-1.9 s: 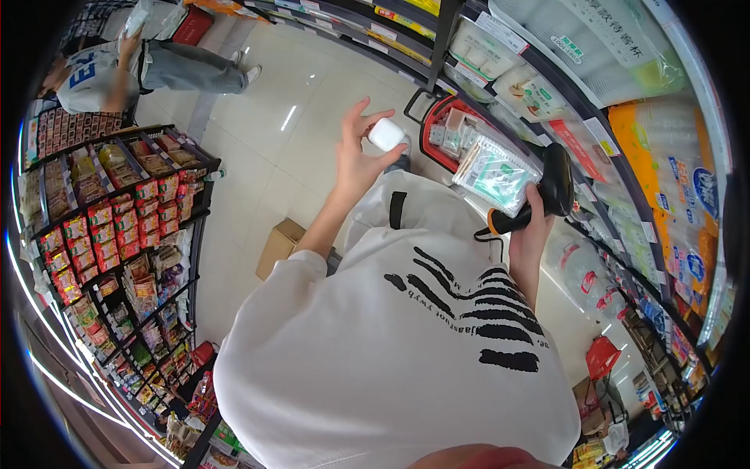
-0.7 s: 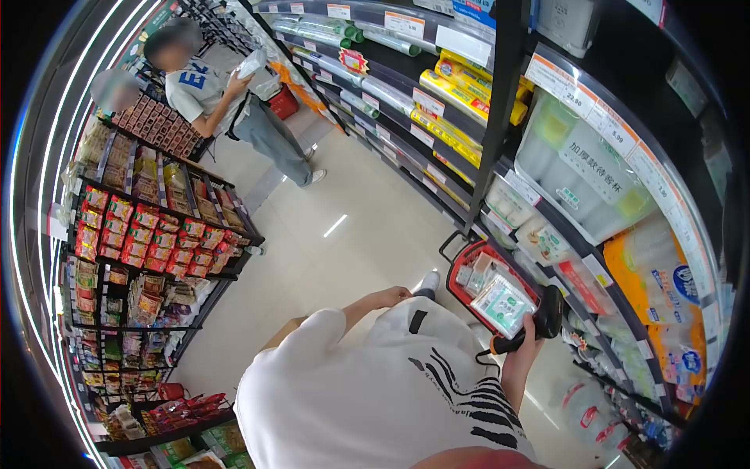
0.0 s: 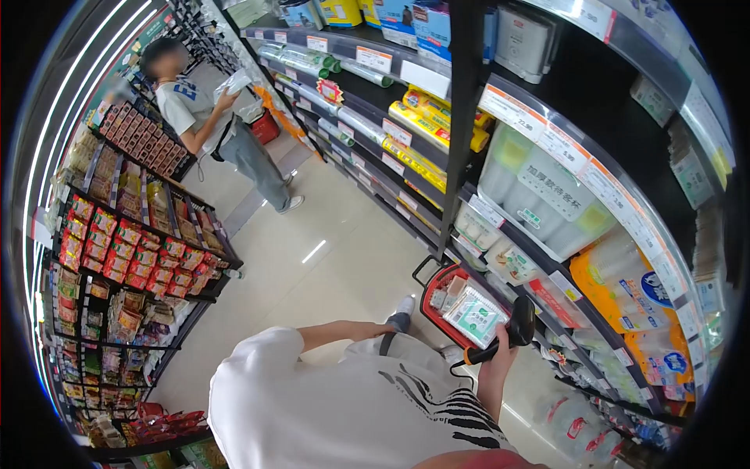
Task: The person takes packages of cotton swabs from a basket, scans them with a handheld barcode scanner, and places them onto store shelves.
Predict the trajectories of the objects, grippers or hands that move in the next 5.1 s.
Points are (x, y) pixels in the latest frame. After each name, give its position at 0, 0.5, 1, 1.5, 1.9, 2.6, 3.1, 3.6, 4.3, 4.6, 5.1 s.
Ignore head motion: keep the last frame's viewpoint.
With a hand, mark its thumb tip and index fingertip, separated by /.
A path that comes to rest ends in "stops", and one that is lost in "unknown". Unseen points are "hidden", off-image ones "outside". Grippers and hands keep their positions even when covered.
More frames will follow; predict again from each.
black handheld barcode scanner: (513, 328) (518, 337) (520, 347) (542, 365) (538, 365) (530, 387) (531, 393) (542, 411) (528, 362) (514, 315) (551, 334)
green-and-white cotton swab pack: (477, 318) (486, 325) (484, 345) (512, 365) (507, 375) (513, 360) (524, 352) (558, 362) (577, 272) (585, 134) (642, 136)
left hand: (385, 345)/(399, 334) (379, 352)/(393, 322) (395, 355)/(413, 335) (415, 368)/(415, 360) (496, 361)/(497, 354) (489, 339)/(499, 337) (505, 357)/(509, 334) (534, 366)/(542, 347) (549, 252)/(551, 215) (538, 126)/(531, 89) (627, 113)/(623, 87)
right hand: (501, 326)/(508, 322) (506, 334)/(514, 330) (507, 347)/(513, 341) (531, 364)/(538, 357) (524, 367)/(533, 354) (522, 388)/(524, 379) (515, 396)/(518, 385) (525, 417)/(537, 402) (518, 361)/(521, 356) (498, 320)/(499, 311) (539, 333)/(545, 321)

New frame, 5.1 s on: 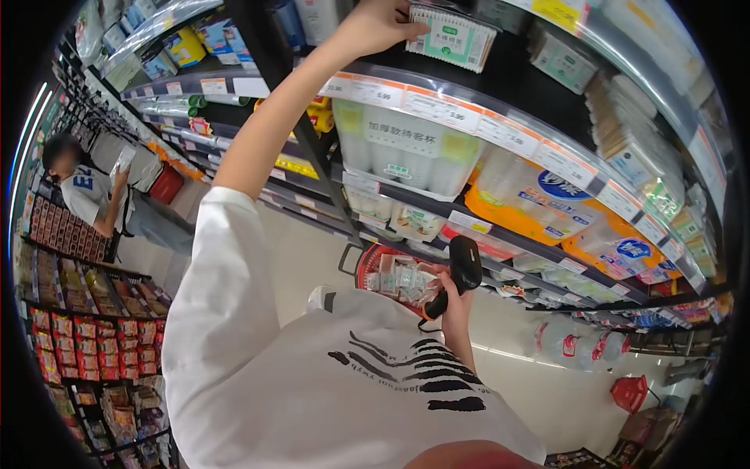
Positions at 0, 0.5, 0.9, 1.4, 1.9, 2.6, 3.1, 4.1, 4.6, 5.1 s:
black handheld barcode scanner: (459, 272) (500, 316) (507, 330) (495, 334) (431, 330) (387, 380) (389, 400) (414, 351) (414, 349) (403, 370)
green-and-white cotton swab pack: (451, 39) (482, 34) (569, 73) (579, 83) (529, 89) hidden hidden hidden hidden hidden
green-and-white cotton swab pack: hidden hidden hidden hidden hidden hidden (380, 280) (395, 278) (396, 278) (397, 284)
left hand: (428, 27)/(423, 6) (462, 23)/(457, 4) (552, 61)/(560, 45) (545, 72)/(535, 41) outside (252, 449)/(262, 465) (334, 319)/(333, 324) (397, 287)/(386, 279) (401, 287)/(385, 277) (397, 294)/(390, 286)
right hand: (445, 275)/(449, 262) (488, 315)/(490, 308) (495, 326)/(498, 324) (483, 334)/(484, 327) (424, 321)/(426, 325) (373, 389)/(386, 387) (380, 409)/(396, 401) (408, 358)/(420, 351) (408, 355)/(420, 347) (396, 376)/(410, 369)

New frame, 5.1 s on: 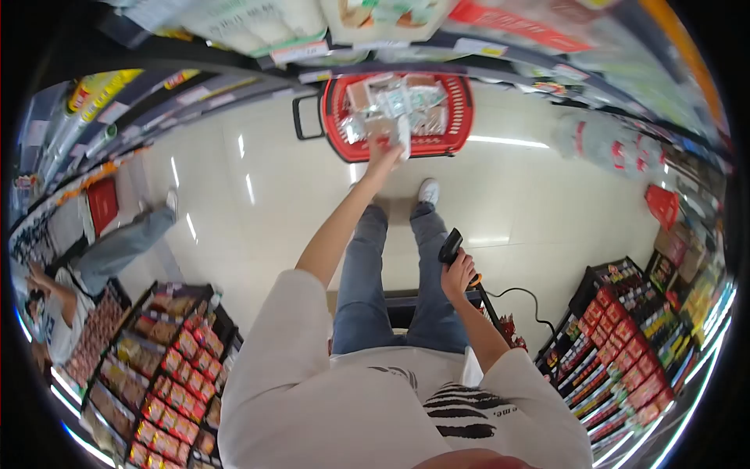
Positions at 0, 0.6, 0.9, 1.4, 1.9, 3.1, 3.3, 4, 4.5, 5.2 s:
black handheld barcode scanner: (454, 251) (471, 351) (423, 451) (347, 464) (401, 405) (238, 377) (201, 416) (238, 446) (454, 393) (592, 354)
green-and-white cotton swab pack: (396, 134) (322, 364) (308, 465) outside outside (146, 433) (133, 444) outside outside outside
left hand: (400, 146)/(381, 134) (294, 305)/(325, 274) (273, 384)/(320, 356) (283, 434)/(263, 421) (322, 441)/(280, 433) (213, 397)/(139, 382) (191, 404)/(113, 377) (201, 418)/(138, 405) (290, 440)/outside (470, 441)/outside
right hand: (448, 263)/(462, 247) (439, 363)/(451, 343) outside/(409, 420) outside/(331, 432) (355, 440)/(368, 378) (216, 383)/(231, 349) (189, 413)/(197, 383) (205, 436)/(217, 408) (435, 416)/(407, 365) (592, 381)/(577, 327)

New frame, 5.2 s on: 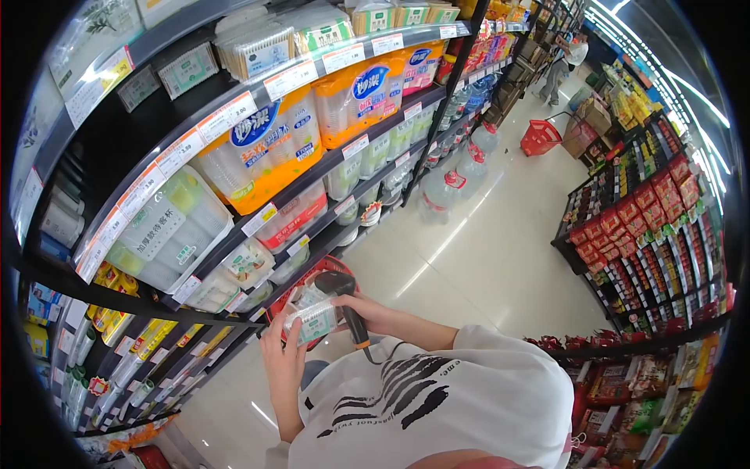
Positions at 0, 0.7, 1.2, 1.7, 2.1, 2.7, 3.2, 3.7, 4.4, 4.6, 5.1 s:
black handheld barcode scanner: (342, 295) (249, 368) (226, 371) (261, 342) (270, 340) (209, 412) (214, 421) (251, 382) (262, 385) (235, 416) (215, 452)
green-and-white cotton swab pack: (314, 320) (231, 392) (217, 396) (229, 400) (202, 425) (211, 442) (217, 446) (253, 414) (260, 414) (241, 445) (223, 463)
left hand: (304, 346)/(297, 320) (230, 410)/(204, 390) (220, 412)/(193, 393) (244, 418)/(232, 389) (211, 448)/(208, 406) (226, 455)/(204, 438) (234, 461)/(206, 444) (251, 418)/(239, 404) (257, 428)/(248, 408) (253, 458)/(220, 437) outside/(219, 454)
right hand: (334, 300)/(327, 296) (242, 377)/(247, 370) (218, 378)/(228, 373) (258, 344)/(263, 347) (265, 341)/(266, 341) (210, 422)/(211, 415) (219, 438)/(218, 426) (260, 412)/(249, 391) (270, 415)/(259, 392) (246, 441)/(235, 421) outside/(212, 452)

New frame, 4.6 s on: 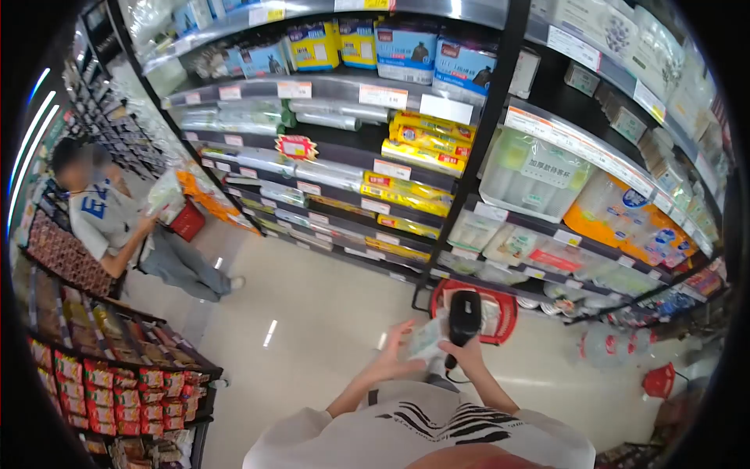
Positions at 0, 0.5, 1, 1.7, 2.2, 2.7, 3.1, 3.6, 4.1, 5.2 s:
black handheld barcode scanner: (463, 321) (407, 323) (455, 319) (484, 290) (450, 288) (445, 291) (460, 292) (433, 312) (487, 306) (578, 358)
green-and-white cotton swab pack: (424, 341) (379, 334) (375, 304) (436, 287) (404, 288) (395, 289) (395, 267) (395, 234) (446, 220) (641, 138)
left hand: (423, 360)/(412, 318) (379, 362)/(379, 324) (365, 318)/(385, 295) (427, 309)/(430, 261) (398, 310)/(384, 257) (388, 312)/(376, 267) (392, 294)/(376, 256) (402, 260)/(368, 259) (444, 247)/(426, 218) (633, 154)/(633, 114)
right hand: (438, 344)/(449, 323) (377, 344)/(393, 318) (436, 323)/(443, 306) (464, 302)/(468, 284) (429, 298)/(439, 286) (427, 298)/(432, 286) (447, 295)/(448, 283) (443, 324)/(414, 319) (487, 313)/(471, 309) (581, 356)/(573, 355)

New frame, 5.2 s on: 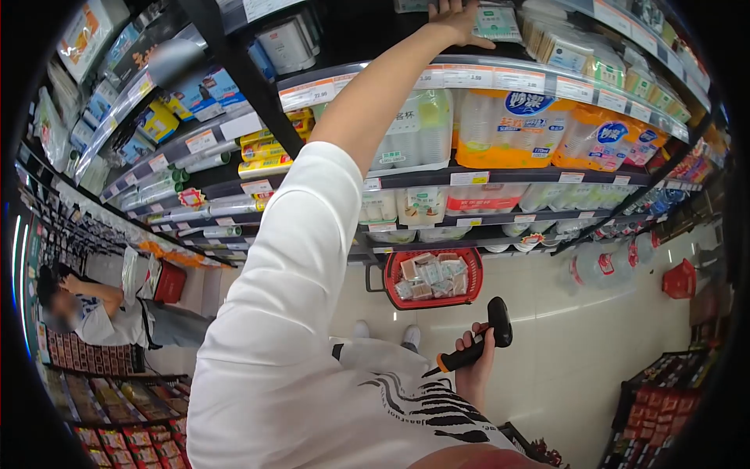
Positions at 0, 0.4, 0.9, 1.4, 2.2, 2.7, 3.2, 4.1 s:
black handheld barcode scanner: (490, 332) (484, 330) (470, 334) (466, 327) (466, 328) (401, 314) (333, 298) (453, 285)
left hand: (490, 47)/outside (486, 45)/outside (479, 9)/outside (476, 11)/outside (481, 14)/outside (334, 327)/(333, 326) (314, 361)/(319, 368) (391, 338)/(389, 344)
right hand: (493, 330)/(483, 328) (488, 325)/(477, 325) (477, 324)/(466, 326) (470, 317)/(461, 319) (475, 316)/(463, 318) (401, 303)/(396, 305) (325, 292)/(327, 293) (449, 278)/(447, 279)

